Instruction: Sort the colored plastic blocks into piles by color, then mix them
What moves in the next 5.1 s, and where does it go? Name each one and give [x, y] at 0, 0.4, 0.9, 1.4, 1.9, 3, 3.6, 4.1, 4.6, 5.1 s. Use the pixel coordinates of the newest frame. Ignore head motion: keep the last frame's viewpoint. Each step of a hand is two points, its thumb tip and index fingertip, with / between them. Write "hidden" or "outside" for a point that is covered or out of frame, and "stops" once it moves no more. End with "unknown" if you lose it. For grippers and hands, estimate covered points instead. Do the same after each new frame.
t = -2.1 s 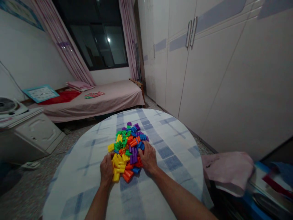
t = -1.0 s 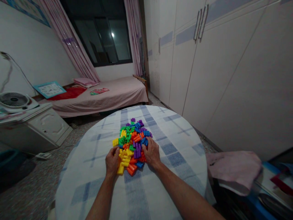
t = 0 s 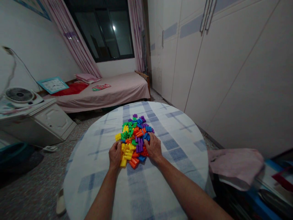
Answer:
left hand: [121, 142]/[123, 143] [121, 143]/[123, 142] [121, 144]/[123, 142] [121, 144]/[123, 142] [121, 143]/[123, 142] [124, 143]/[126, 143] [116, 129]/[116, 129] [136, 123]/[137, 125] [143, 113]/[140, 113] [142, 123]/[143, 122]

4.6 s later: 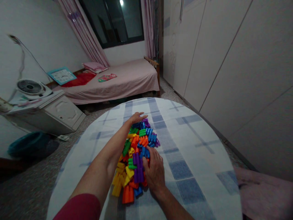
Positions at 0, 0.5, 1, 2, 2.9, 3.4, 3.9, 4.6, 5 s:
pile of colored plastic blocks: [136, 154] [136, 157] [135, 156] [135, 157] [135, 157] [135, 158] [135, 158] [135, 157] [134, 161]
left hand: [147, 116]/[144, 115] [143, 131]/[145, 129] [122, 144]/[124, 139] [117, 145]/[120, 142] [118, 145]/[120, 142] [122, 145]/[126, 141] [121, 144]/[124, 141] [121, 142]/[127, 139] [125, 149]/[129, 144]

